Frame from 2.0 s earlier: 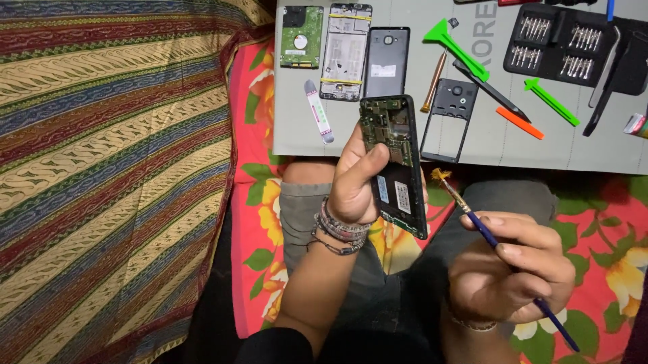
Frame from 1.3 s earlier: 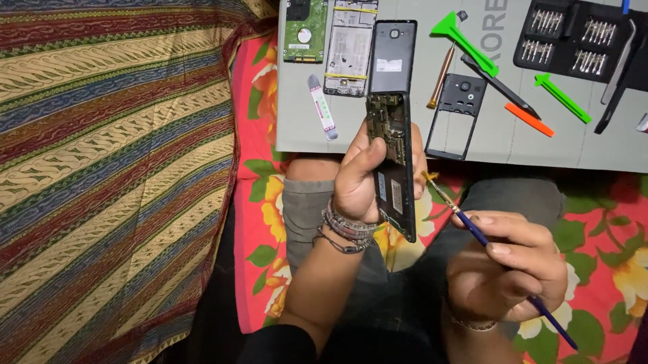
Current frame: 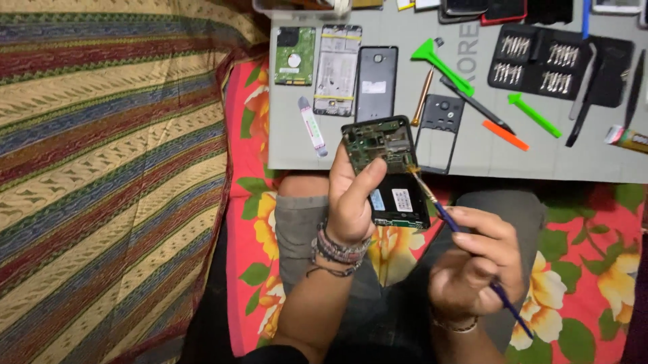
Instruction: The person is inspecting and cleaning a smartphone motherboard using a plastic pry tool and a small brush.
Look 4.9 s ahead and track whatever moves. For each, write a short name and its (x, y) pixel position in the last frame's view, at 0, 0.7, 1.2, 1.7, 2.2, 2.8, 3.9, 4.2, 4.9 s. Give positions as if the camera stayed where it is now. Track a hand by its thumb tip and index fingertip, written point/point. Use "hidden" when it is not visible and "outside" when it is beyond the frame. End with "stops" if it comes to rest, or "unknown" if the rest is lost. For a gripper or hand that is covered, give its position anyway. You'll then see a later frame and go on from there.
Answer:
opened smartphone with exposed motherboard: (387, 173) (384, 171) (377, 172) (375, 173) (380, 186) (379, 195) (382, 202) (391, 210) (398, 206)
small blue-handled brush: (469, 246) (461, 238) (443, 220) (435, 228) (438, 227) (427, 231) (474, 231) (467, 223) (452, 205)
left hand: (380, 169)/(378, 129) (346, 151)/(404, 129) (342, 147)/(394, 130) (337, 146)/(387, 132) (357, 172)/(374, 145) (373, 177)/(374, 157) (377, 188)/(379, 160) (390, 199)/(390, 166) (402, 208)/(396, 171)
right hand: (488, 267)/(461, 241) (457, 244)/(453, 226) (430, 218)/(427, 203) (422, 225)/(412, 205) (428, 223)/(418, 212) (418, 226)/(408, 221) (461, 207)/(434, 209) (412, 199)/(406, 198) (416, 202)/(417, 206)

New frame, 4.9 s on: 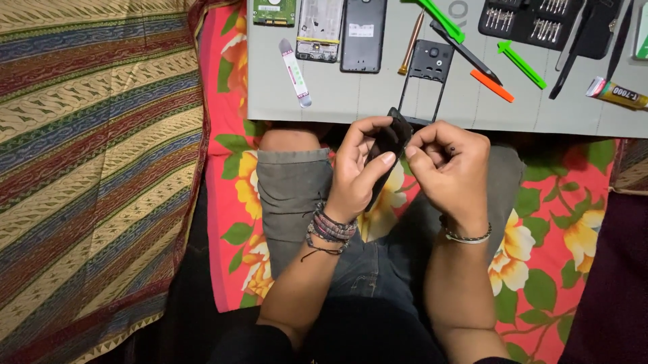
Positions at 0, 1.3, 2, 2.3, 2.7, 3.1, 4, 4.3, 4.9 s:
opened smartphone with exposed motherboard: (392, 154) (387, 157) (386, 155) (383, 157) (383, 156) (385, 155) (388, 156) (391, 154) (378, 156)
small blue-handled brush: (447, 153) (444, 154) (447, 155) (436, 157) (432, 158) (431, 160) (436, 159) (441, 160) (455, 170)
left hand: (396, 154)/(391, 118) (392, 147)/(388, 111) (388, 142)/(387, 109) (384, 142)/(385, 111) (386, 143)/(383, 110) (387, 146)/(382, 112) (387, 145)/(384, 112) (389, 148)/(387, 115) (375, 138)/(382, 111)
right hand: (410, 150)/(411, 155) (401, 154)/(404, 153) (401, 157)/(401, 150) (399, 159)/(401, 152) (396, 161)/(395, 158) (397, 162)/(397, 161) (398, 163)/(399, 161) (402, 163)/(402, 163) (426, 149)/(416, 153)

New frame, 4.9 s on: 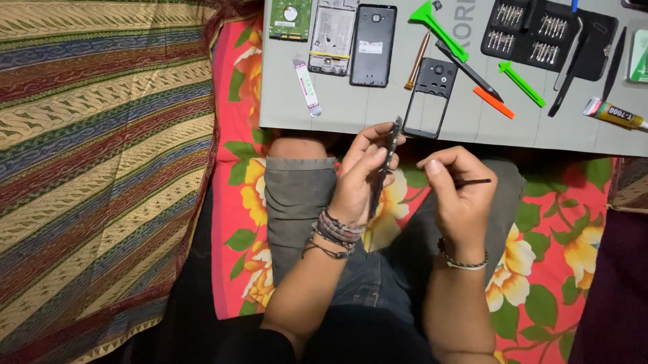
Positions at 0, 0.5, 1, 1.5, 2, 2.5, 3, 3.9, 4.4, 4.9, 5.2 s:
opened smartphone with exposed motherboard: (385, 167) (376, 160) (367, 162) (356, 176) (355, 195) (369, 193) (379, 169) (386, 92) (383, 92) stops
small blue-handled brush: (458, 181) (485, 199) (418, 209) (425, 260) (394, 306) (423, 292) (410, 273) (416, 135) (399, 152) (403, 164) (411, 172)
left hand: (382, 150)/(389, 125) (352, 138)/(392, 123) (329, 130)/(383, 122) (317, 154)/(362, 131) (313, 174)/(357, 151) (332, 171)/(373, 151) (343, 147)/(385, 127) (356, 66)/(401, 63) (355, 68)/(399, 62) (350, 70)/(393, 60) (346, 70)/(395, 64)
right hand: (430, 161)/(421, 165) (557, 236)/(497, 172) (430, 201)/(401, 190) (424, 262)/(407, 238) (385, 307)/(370, 288) (414, 294)/(404, 275) (398, 270)/(391, 259) (409, 136)/(404, 118) (392, 153)/(382, 139) (397, 162)/(386, 151) (401, 167)/(391, 160)

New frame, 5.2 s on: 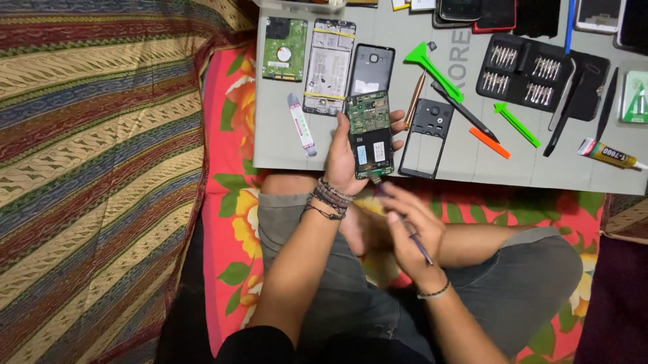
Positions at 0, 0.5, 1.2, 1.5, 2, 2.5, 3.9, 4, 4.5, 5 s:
opened smartphone with exposed motherboard: (370, 134) (369, 137) (372, 140) (377, 141) stops
small blue-handled brush: (401, 217) (414, 214) (412, 227) (408, 227) (399, 206) (411, 194) (417, 210) (409, 204) (412, 211) (424, 171)
left hand: (335, 111)/(383, 105) (337, 112)/(386, 109) (341, 113)/(392, 114) (344, 113)/(397, 116) (343, 114)/(395, 118) (341, 114)/(395, 118) (359, 124)/(385, 113) (355, 123)/(384, 115) (361, 121)/(386, 116) (363, 125)/(383, 116)
right hand: (391, 212)/(381, 205) (406, 209)/(396, 206) (402, 219)/(392, 217) (397, 222)/(387, 218) (391, 199)/(379, 193) (405, 191)/(394, 185) (407, 203)/(396, 200) (401, 198)/(390, 194) (396, 200)/(386, 201) (410, 156)/(399, 156)

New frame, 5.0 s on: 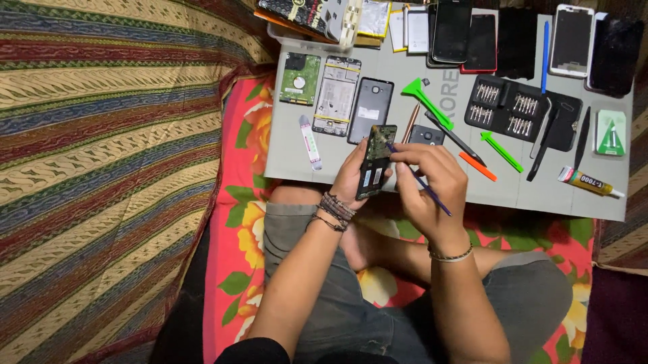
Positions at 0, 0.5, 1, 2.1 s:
small blue-handled brush: (412, 172) (406, 177) (405, 181) (404, 216)
right hand: (401, 159)/(391, 159) (393, 163)/(383, 168) (393, 169)/(382, 170) (388, 205)/(380, 206)

